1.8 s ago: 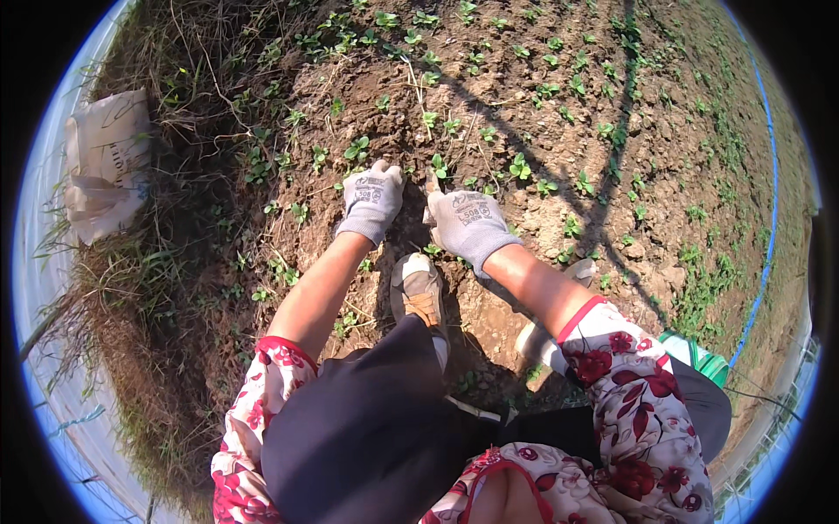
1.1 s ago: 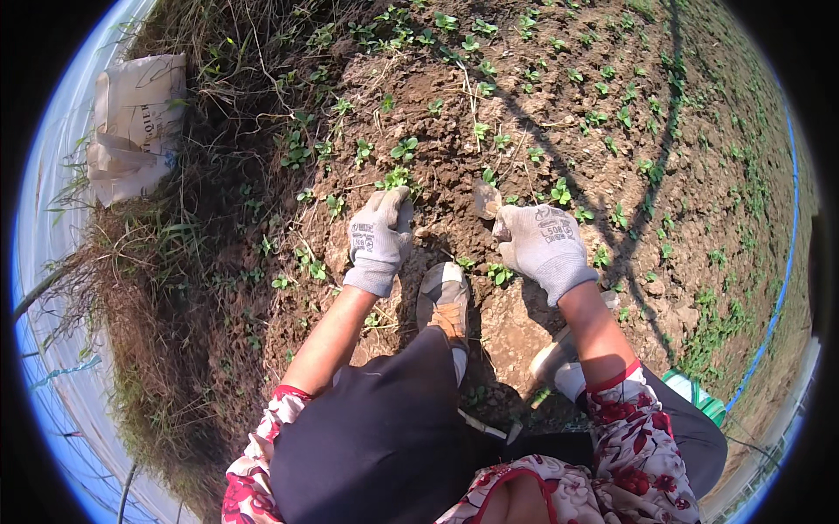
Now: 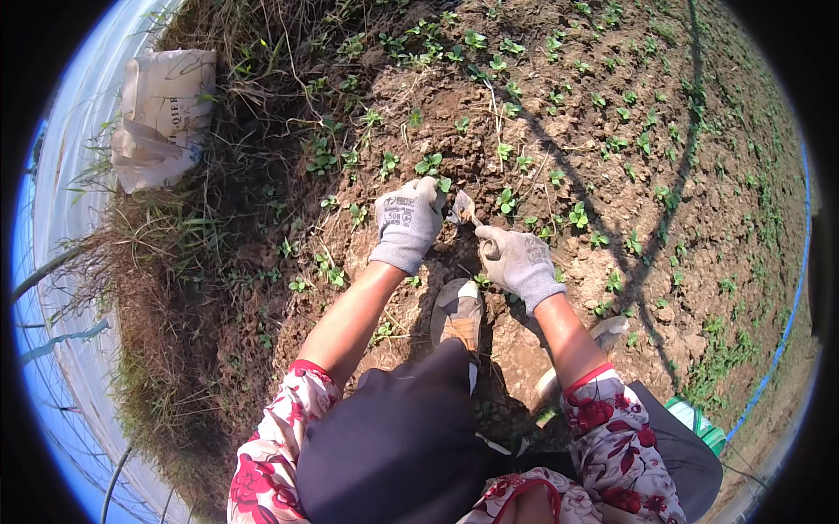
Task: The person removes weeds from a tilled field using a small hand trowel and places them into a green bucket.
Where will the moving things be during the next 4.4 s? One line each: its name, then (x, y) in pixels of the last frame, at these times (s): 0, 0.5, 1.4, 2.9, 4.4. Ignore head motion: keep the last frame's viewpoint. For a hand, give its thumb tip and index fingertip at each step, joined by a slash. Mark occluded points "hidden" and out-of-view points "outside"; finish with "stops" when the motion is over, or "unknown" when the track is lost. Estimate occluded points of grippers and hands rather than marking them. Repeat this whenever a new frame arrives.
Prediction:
small metal hand trowel: (468, 214) (455, 131) (400, 138) (461, 66) (459, 40)
bunch of green weeds: (442, 186) (415, 158) (371, 116) (422, 37) (363, 23)
left hand: (433, 200)/(432, 196) (348, 129)/(337, 100) (370, 112)/(361, 114) (418, 51)/(419, 46) (366, 29)/(359, 20)
right hand: (486, 250)/(479, 234) (492, 160)/(487, 145) (409, 157)/(408, 149) (468, 65)/(474, 69) (483, 42)/(466, 37)

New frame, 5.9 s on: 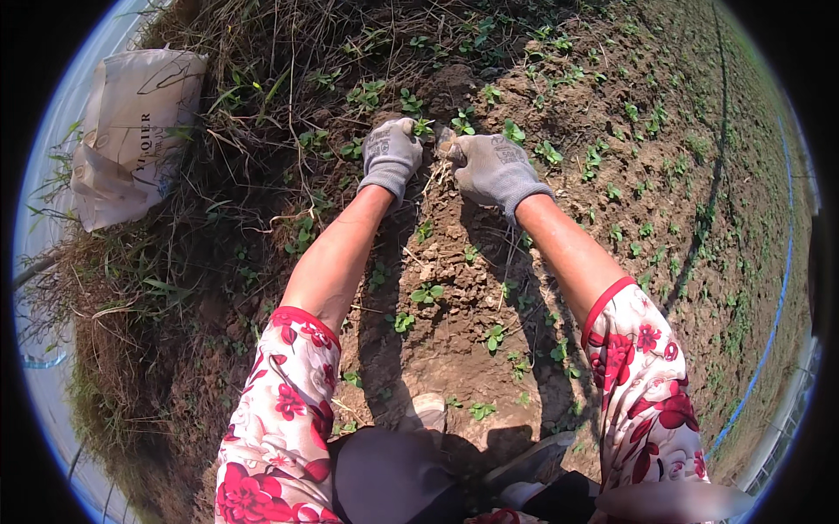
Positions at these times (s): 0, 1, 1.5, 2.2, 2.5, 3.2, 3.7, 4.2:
small metal hand trowel: (448, 144) (645, 357) (600, 409) (727, 456) (740, 482) (733, 507) hidden hidden
bunch of green weeds: (421, 128) (365, 91) (491, 118) (746, 434) (739, 470) outside outside (629, 521)
left hand: (414, 136)/(413, 129) (387, 93)/(370, 93) (520, 133)/(515, 133) (740, 446)/(733, 440) (712, 492)/(722, 482) (688, 523)/(698, 520) outside unknown
right hand: (467, 168)/(461, 156) (653, 403)/(654, 385) (599, 442)/(601, 432) (697, 475)/(704, 466) (705, 501)/(714, 494) unknown

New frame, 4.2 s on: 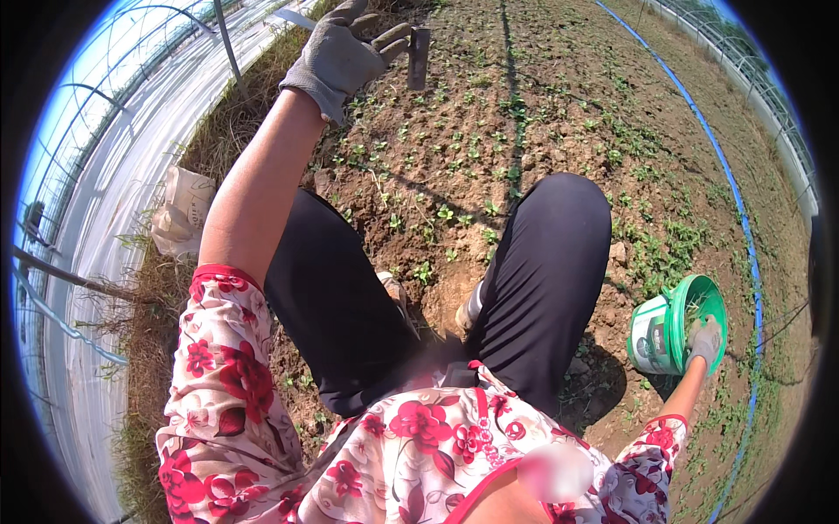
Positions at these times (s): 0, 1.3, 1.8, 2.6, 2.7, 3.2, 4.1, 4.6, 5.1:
small metal hand trowel: (367, 37) (396, 72) (377, 119) (369, 101) (362, 96) (350, 107) (356, 117) (357, 101) (364, 108)
bunch of long-leaved green weeds: hidden hidden hidden (334, 134) (339, 130) (362, 123) stops
left hand: outside (387, 58)/(394, 65) (366, 136)/(360, 135) (343, 129)/(342, 133) (347, 123)/(345, 128) (364, 128)/(361, 120) (355, 125)/(351, 122) (356, 109)/(352, 116) (356, 120)/(354, 124)
right hand: (698, 313)/(708, 309) (408, 73)/(409, 77) (378, 122)/(382, 125) (375, 96)/(382, 99) (369, 92)/(374, 93) (350, 108)/(358, 110) (354, 120)/(361, 120) (362, 99)/(367, 99) (365, 109)/(367, 109)

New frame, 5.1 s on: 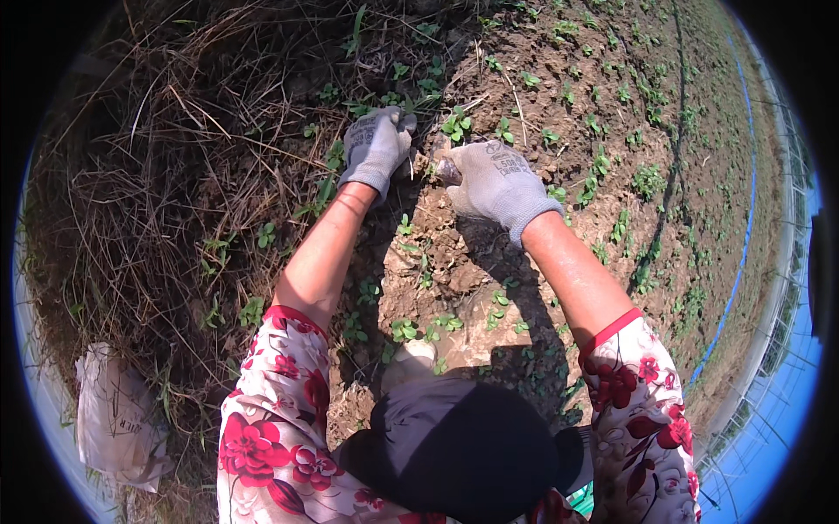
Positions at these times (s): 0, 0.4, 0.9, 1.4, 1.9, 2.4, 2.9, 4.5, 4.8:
small metal hand trowel: (443, 170) (446, 154) (395, 208) (380, 206) (375, 178) (381, 198) (472, 235) (507, 312) (609, 314)
bunch of long-leaved green weeds: (404, 118) (287, 76) (328, 189) (326, 186) (331, 186) (286, 172) (380, 218) (470, 193) (580, 243)
left hand: (395, 117)/(386, 119) (298, 99)/(296, 99) (337, 193)/(321, 192) (332, 187)/(326, 189) (336, 186)/(329, 188) (301, 186)/(297, 177) (383, 225)/(382, 216) (473, 191)/(479, 179) (584, 248)/(585, 215)
right hand: (449, 189)/(449, 170) (471, 181)/(467, 159) (436, 241)/(435, 218) (397, 229)/(416, 220) (371, 213)/(369, 196) (376, 206)/(383, 212) (495, 265)/(507, 249) (511, 340)/(509, 330) (610, 335)/(607, 336)

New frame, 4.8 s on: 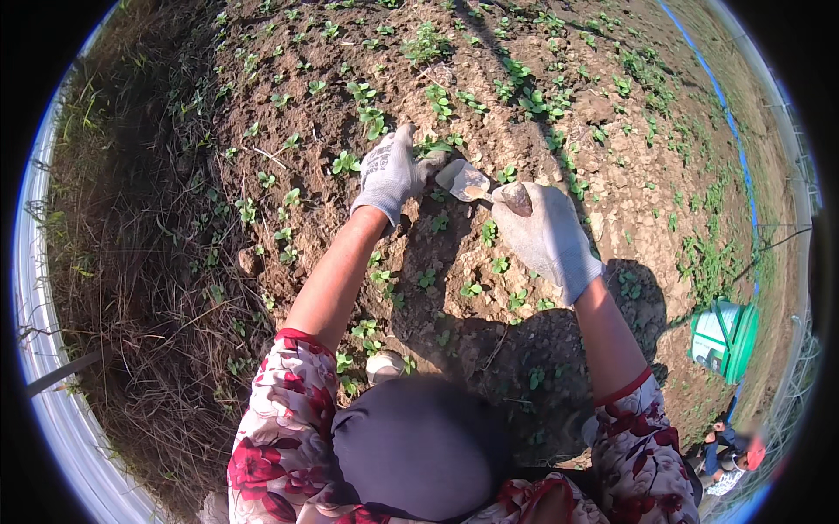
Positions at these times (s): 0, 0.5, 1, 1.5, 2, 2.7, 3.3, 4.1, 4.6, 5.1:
small metal hand trowel: (477, 189) (448, 163) (480, 169) (467, 68) (439, 64) (460, 68) (669, 267) (667, 318) (683, 349) (705, 329)
bunch of long-leaved green weeds: (430, 157) (434, 150) (402, 154) (412, 98) (422, 54) (376, 58) (420, 85) (763, 259) (765, 346) hidden
left hand: (434, 157)/(409, 134) (421, 160)/(420, 155) (404, 159)/(398, 152) (431, 70)/(445, 41) (412, 58)/(412, 55) (383, 62)/(385, 52) (441, 92)/(443, 87) (766, 272)/(762, 262) (763, 357)/(771, 339) (708, 341)/(681, 353)
right hand: (500, 205)/(511, 206) (438, 175)/(448, 184) (506, 165)/(521, 182) (478, 67)/(476, 78) (431, 68)/(437, 75) (455, 74)/(461, 84) (685, 284)/(687, 292) (670, 331)/(670, 343) (679, 369)/(673, 365) (693, 353)/(695, 343)

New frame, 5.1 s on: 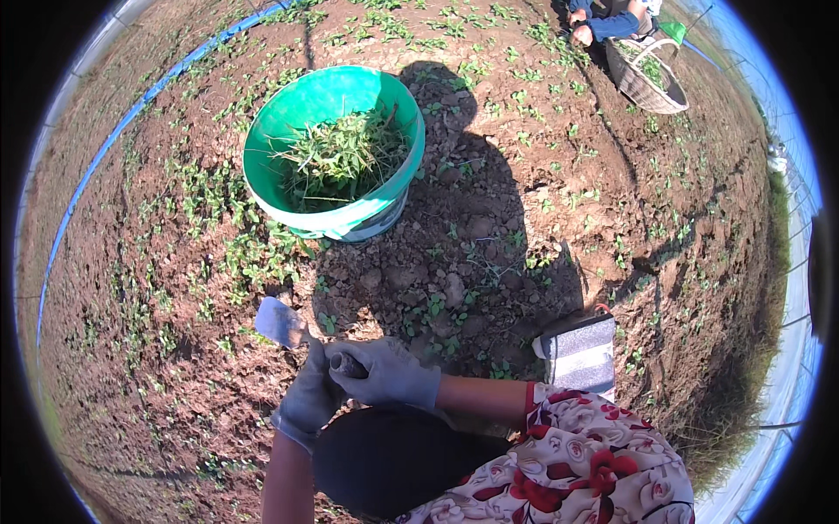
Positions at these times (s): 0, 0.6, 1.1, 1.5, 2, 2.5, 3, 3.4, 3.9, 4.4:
small metal hand trowel: (299, 335) (288, 160) (288, 159) (291, 169) (292, 165) (161, 300) (160, 414) (164, 414) (156, 431) (153, 426)
green plastic bucket: (336, 155) (350, 144) (346, 148) (357, 144) (351, 141) (197, 218) (152, 365) (159, 357) (155, 376) (155, 366)
blue striped block seat: (578, 356) (583, 354) (606, 354) (562, 281) (472, 243) (491, 259) (475, 249) (467, 253) (465, 255) (465, 245)
left hand: (310, 343)/(355, 344) (313, 154)/(308, 173) (300, 216)/(306, 194) (315, 187)/(320, 193) (317, 209)/(313, 204) (207, 304)/(209, 303) (167, 403)/(170, 400) (172, 407)/(176, 403) (167, 425)/(177, 431) (163, 422)/(176, 429)
right hand: (334, 377)/(324, 354) (569, 395)/(559, 388) (588, 369)/(583, 365) (582, 276)/(543, 259) (462, 225)/(437, 206) (458, 239)/(463, 234) (447, 234)/(455, 230) (453, 244)/(460, 236) (438, 250)/(432, 241) (440, 246)/(434, 234)

